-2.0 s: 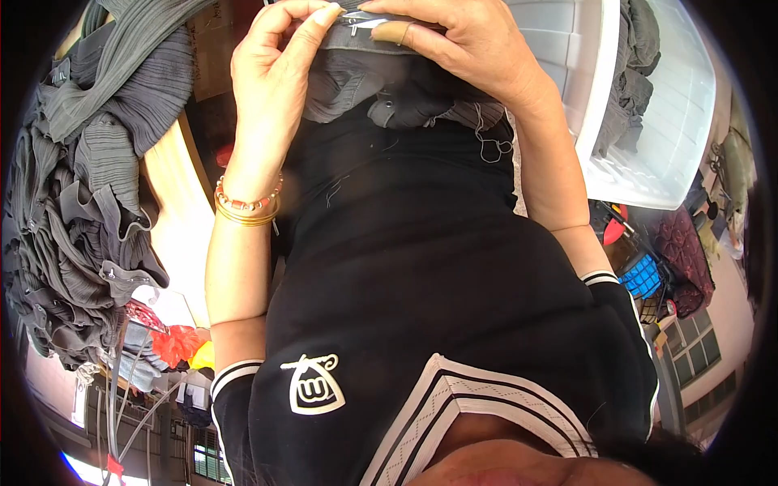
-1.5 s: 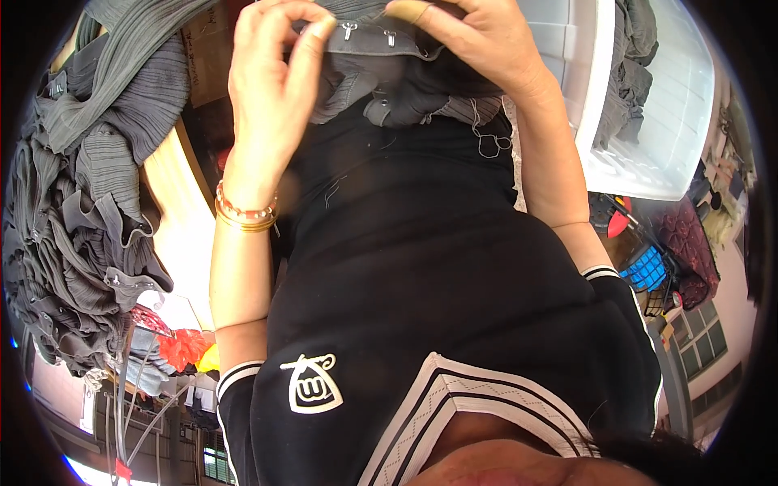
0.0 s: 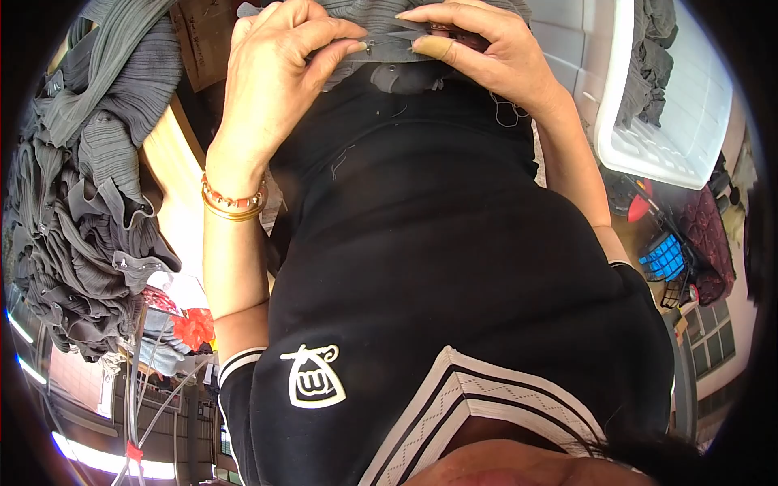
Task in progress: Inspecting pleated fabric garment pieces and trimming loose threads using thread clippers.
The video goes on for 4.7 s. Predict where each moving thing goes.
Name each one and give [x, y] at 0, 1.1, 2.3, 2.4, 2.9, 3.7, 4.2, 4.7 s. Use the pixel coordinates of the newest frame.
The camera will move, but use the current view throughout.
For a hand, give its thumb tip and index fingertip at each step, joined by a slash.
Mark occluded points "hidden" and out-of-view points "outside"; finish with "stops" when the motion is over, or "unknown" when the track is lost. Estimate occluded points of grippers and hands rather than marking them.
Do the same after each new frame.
gray pleated garment: [383, 51] [378, 50] [407, 42] [407, 42] [409, 43] [407, 46] [407, 42] outside
thread clippers: [428, 30] [397, 23] [457, 14] [458, 14] [451, 16] [460, 22] [464, 30] outside
left hand: [348, 47]/[359, 30] [340, 16]/[333, 10] [375, 29]/[369, 20] [374, 27]/[366, 19] [381, 42]/[377, 20] [373, 29]/[371, 20] [363, 39]/[374, 13] outside
right hand: [418, 48]/[405, 18] [393, 33]/[379, 7] [444, 27]/outside [441, 27]/outside [442, 33]/outside [442, 32]/outside [450, 48]/[440, 3] outside

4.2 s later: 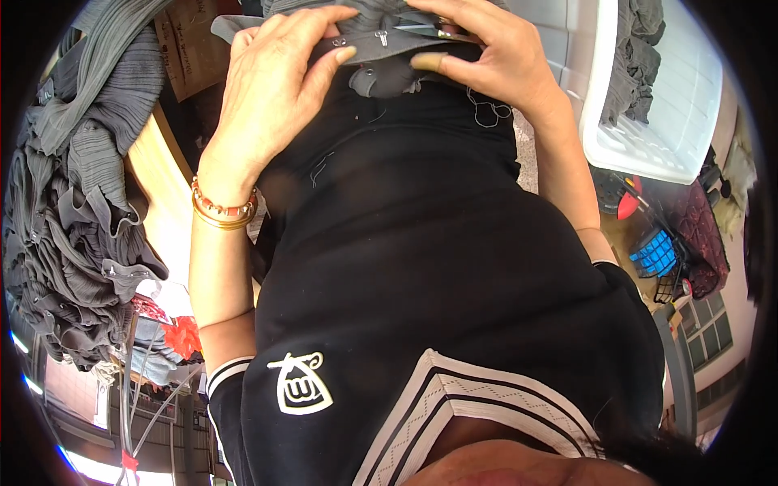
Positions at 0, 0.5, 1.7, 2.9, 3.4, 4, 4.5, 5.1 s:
gray pleated garment: [383, 46] outside [329, 39] [354, 26] [379, 25] [369, 31] [369, 36] [382, 22]
thread clippers: [440, 32] outside outside outside outside outside outside outside
left hand: [340, 45]/[351, 18] [202, 2]/outside [289, 10]/outside [296, 4]/outside [350, 12]/outside outside outside [320, 30]/[304, 9]
right hand: [427, 51]/[416, 5] outside outside outside outside [382, 1]/outside [374, 4]/outside outside

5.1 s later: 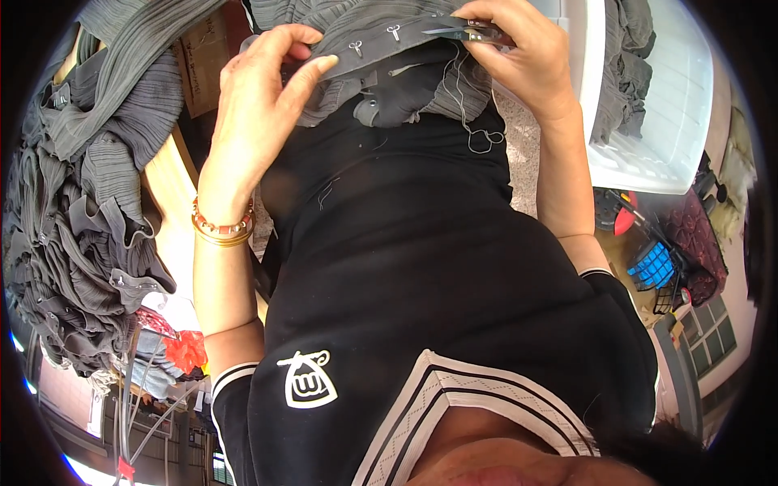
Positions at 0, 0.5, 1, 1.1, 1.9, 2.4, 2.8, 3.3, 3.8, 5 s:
gray pleated garment: [383, 58] [342, 50] [352, 61] [357, 62] [359, 65] [362, 64] [356, 61] [356, 54] [366, 59] [361, 60]
thread clippers: [467, 33] [432, 26] [413, 45] [412, 45] [414, 44] [415, 44] [420, 44] [415, 10] [424, 4] [422, 7]
left hand: [327, 64]/[312, 43] [228, 39]/[237, 20] [300, 44]/[281, 28] [324, 53]/[294, 36] [331, 52]/[317, 50] [342, 44]/[331, 37] outside/[312, 2] [300, 7]/outside [339, 37]/[347, 15] [328, 33]/[328, 20]
right hand: [472, 35]/[465, 14] [442, 17]/[448, 5] [414, 46]/[397, 25] [412, 46]/[396, 24] [408, 48]/[396, 27] [406, 48]/[396, 27] [401, 49]/[401, 33] [379, 19]/outside [393, 16]/outside [390, 17]/[388, 1]

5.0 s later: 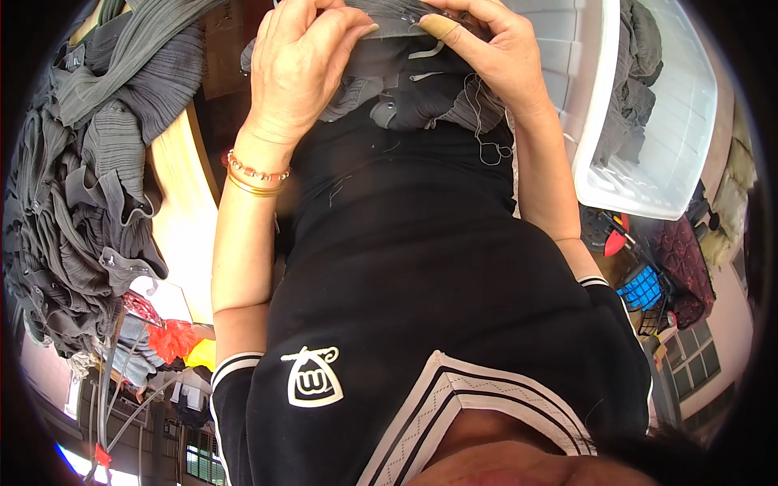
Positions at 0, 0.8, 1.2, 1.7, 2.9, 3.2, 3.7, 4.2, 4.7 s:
thread clippers: [455, 17] [443, 25] [443, 23] [438, 22] [443, 21] [450, 16] [453, 16] [441, 22] [432, 36]
left hand: [360, 29]/[363, 16] [349, 15]/[345, 8] [349, 35]/[353, 28] [341, 39]/[336, 34] [369, 39]/[372, 14] [372, 37]/[358, 18] [361, 46]/[372, 28] [335, 44]/[336, 32] [348, 8]/[340, 3]
right hand: [422, 23]/[422, 7] [410, 35]/[411, 15] [412, 33]/[412, 14] [406, 34]/[408, 13] [414, 29]/[416, 6] [421, 25]/[422, 6] [420, 22]/[422, 4] [413, 33]/[414, 13] [401, 40]/[403, 14]

